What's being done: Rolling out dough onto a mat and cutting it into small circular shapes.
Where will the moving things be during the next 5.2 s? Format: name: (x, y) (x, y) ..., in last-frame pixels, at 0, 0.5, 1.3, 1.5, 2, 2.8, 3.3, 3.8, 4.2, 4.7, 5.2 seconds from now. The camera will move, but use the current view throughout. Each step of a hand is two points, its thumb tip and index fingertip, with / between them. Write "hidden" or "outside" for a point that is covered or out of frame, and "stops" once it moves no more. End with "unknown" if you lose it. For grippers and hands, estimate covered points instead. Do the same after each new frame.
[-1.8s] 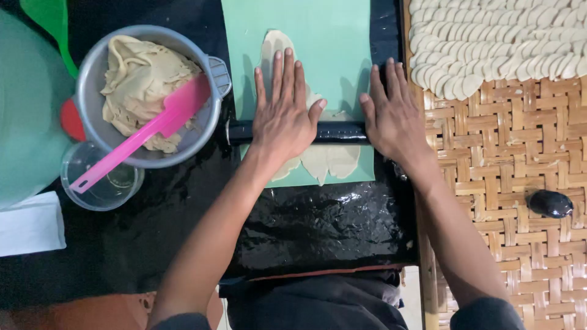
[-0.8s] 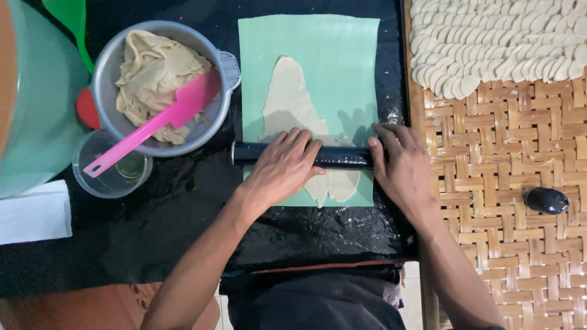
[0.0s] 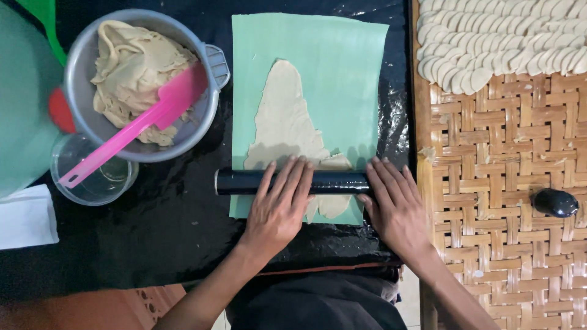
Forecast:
black rolling pin: (312, 182) (311, 160) (323, 142) (319, 136) (314, 158) (324, 107) (328, 101) (321, 141) (329, 107) (335, 98) (325, 136)
left hand: (310, 199)/(308, 165) (324, 137)/(309, 96) (327, 158)/(325, 122) (329, 156)/(324, 118) (323, 175)/(315, 137) (335, 45)/(303, 3) (325, 118)/(324, 87) (325, 158)/(321, 119) (348, 80)/(326, 30) (327, 116)/(333, 83) (326, 154)/(319, 114)
right hand: (361, 195)/(371, 164) (365, 140)/(374, 109) (385, 125)/(386, 112) (390, 137)/(394, 119) (365, 169)/(382, 136) (386, 46)/(408, 17) (396, 55)/(396, 49) (367, 147)/(376, 116) (377, 72)/(392, 35) (388, 52)/(408, 22) (364, 145)/(376, 110)

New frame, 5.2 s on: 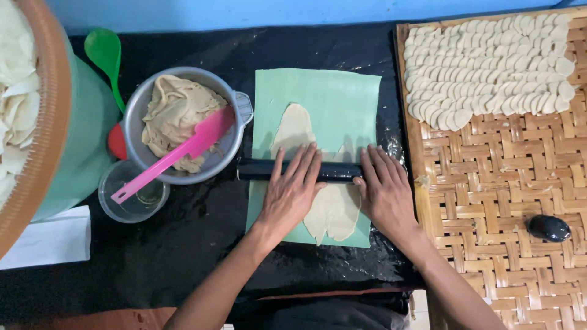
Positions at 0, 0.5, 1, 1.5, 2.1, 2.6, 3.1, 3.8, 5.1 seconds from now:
black rolling pin: (323, 171) (325, 138) (325, 135) (316, 201) (316, 194) (310, 210) (316, 215) (316, 215) (315, 210)
pink spatula: (176, 156) (176, 156) (176, 156) (176, 156) (176, 156) (176, 156) (165, 155) (166, 143) (274, 176)
left hand: (325, 187)/(317, 152) (334, 119)/(319, 82) (322, 150)/(321, 123) (312, 214)/(315, 189) (324, 201)/(312, 159) (231, 173)/(197, 140) (164, 154)/(153, 136) (182, 122)/(180, 134) (280, 177)/(284, 162)
right hand: (358, 179)/(365, 149) (359, 106)/(379, 77) (366, 127)/(378, 106) (352, 213)/(360, 184) (344, 202)/(367, 165) (330, 226)/(344, 188) (240, 125)/(250, 90) (233, 123)/(252, 86) (362, 200)/(374, 174)

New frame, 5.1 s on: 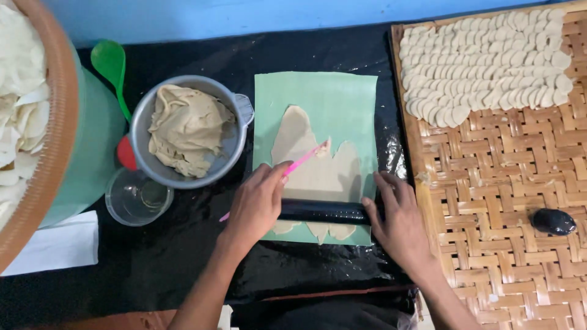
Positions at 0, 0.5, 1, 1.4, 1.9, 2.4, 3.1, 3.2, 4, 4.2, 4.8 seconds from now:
black rolling pin: (319, 211) (327, 211) (326, 212) (327, 213) (326, 212) (324, 211) (324, 211) (324, 211) (324, 211) (338, 214) (322, 213)
pink spatula: (278, 178) (324, 157) (310, 159) (313, 160) (304, 162) (308, 176) (304, 177) (304, 177) (300, 181) (264, 176) (170, 174)
small lump of dough: (324, 148) (371, 152) (358, 156) stops
left hand: (283, 178)/(288, 164) (315, 170)/(346, 146) (304, 171)/(333, 152) (311, 167)/(340, 149) (309, 176)/(325, 143) (308, 191)/(318, 156) (307, 190)/(315, 158) (306, 190)/(314, 158) (303, 192)/(311, 163) (273, 188)/(272, 159) (183, 183)/(183, 155)
right hand: (366, 200)/(377, 175) (369, 202)/(379, 173) (367, 201)/(377, 173) (369, 199)/(379, 172) (374, 188)/(388, 163) (379, 146)/(382, 145) (412, 138)/(406, 139) (419, 137)/(412, 137) (481, 202)/(492, 198) (399, 229)/(413, 209) (371, 246)/(376, 217)

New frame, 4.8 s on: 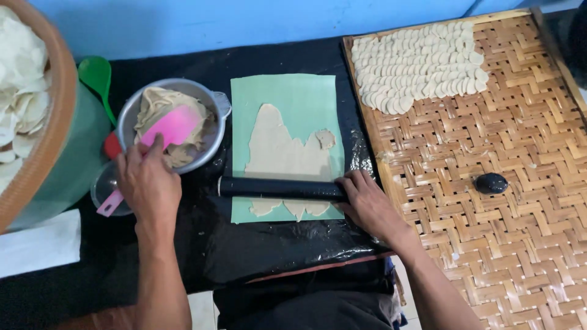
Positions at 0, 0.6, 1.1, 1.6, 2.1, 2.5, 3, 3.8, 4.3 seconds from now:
black rolling pin: (295, 190) (297, 170) (299, 135) (291, 146) (290, 164) (288, 147) (289, 159) (296, 176) (294, 172)
light green mat: (286, 147) (286, 147) (286, 147) (286, 147) (286, 147) (286, 147) (286, 147) (275, 156) (271, 131)
flattened dough sheet: (288, 169) (288, 169) (288, 169) (288, 169) (288, 169) (288, 169) (288, 169) (276, 178) (272, 141)
small lump of dough: (325, 139) (325, 139) (325, 139) (325, 139) (325, 139) (325, 139) (325, 139) (318, 156) hidden
left hand: (162, 161)/(161, 135) (291, 176)/(290, 145) (294, 143)/(300, 114) (288, 159)/(293, 126) (295, 168)/(293, 145) (295, 148)/(292, 126) (286, 181)/(293, 152) (301, 180)/(300, 159) (313, 166)/(295, 137)
right hand: (338, 205)/(340, 179) (344, 181)/(348, 154) (342, 117)/(347, 117) (330, 143)/(341, 113) (341, 151)/(335, 137) (329, 103)/(329, 98) (331, 160)/(342, 129) (328, 112)/(334, 90) (333, 160)/(340, 132)

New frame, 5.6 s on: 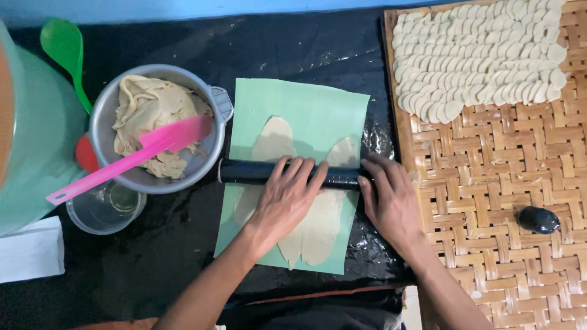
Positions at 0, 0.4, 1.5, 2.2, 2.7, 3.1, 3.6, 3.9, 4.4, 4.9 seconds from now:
black rolling pin: (308, 175) (308, 164) (308, 140) (304, 181) (311, 191) (306, 145) (299, 161) (301, 173) (299, 170) (302, 181)
light green mat: (292, 174) (292, 174) (292, 174) (292, 174) (294, 171) (289, 150) (279, 141) stops
flattened dough sheet: (293, 198) (293, 198) (293, 198) (293, 198) (297, 195) (299, 173) (290, 166) stops
left hand: (319, 189)/(323, 162) (338, 161)/(323, 119) (321, 155)/(316, 126) (319, 219)/(309, 184) (307, 197)/(317, 178) (313, 157)/(316, 131) (324, 189)/(305, 141) (322, 220)/(310, 176) (315, 171)/(298, 137) (311, 197)/(297, 156)
right hand: (362, 179)/(366, 161) (353, 155)/(365, 122) (359, 101)/(367, 88) (356, 207)/(364, 173) (355, 103)/(364, 84) (348, 77)/(366, 49) (351, 149)/(366, 112) (354, 186)/(369, 150) (351, 154)/(359, 126) (349, 188)/(364, 152)

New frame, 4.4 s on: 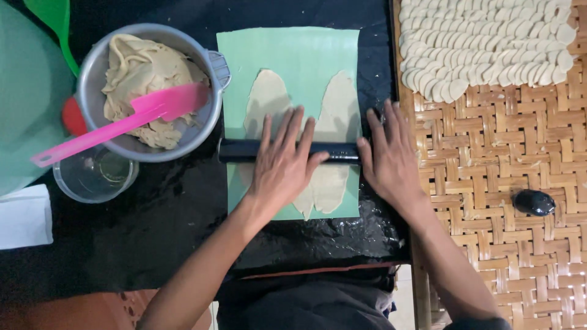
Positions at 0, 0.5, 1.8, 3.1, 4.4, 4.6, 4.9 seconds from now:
black rolling pin: (310, 153) (312, 164) (312, 213) (218, 177) stops
pink spatula: (126, 125) (126, 125) (126, 125) (126, 137) (137, 129) (142, 127) (140, 133)
left hand: (325, 155)/(309, 120) (319, 182)/(307, 139) (298, 229)/(305, 202) (156, 129)/(136, 119) (170, 119)/(167, 125) (175, 113)/(170, 117) (164, 113)/(163, 114)
right hand: (361, 140)/(372, 111) (357, 174)/(375, 138) (363, 232)/(369, 206) (319, 153)/(326, 132) (221, 92)/(235, 52) stops

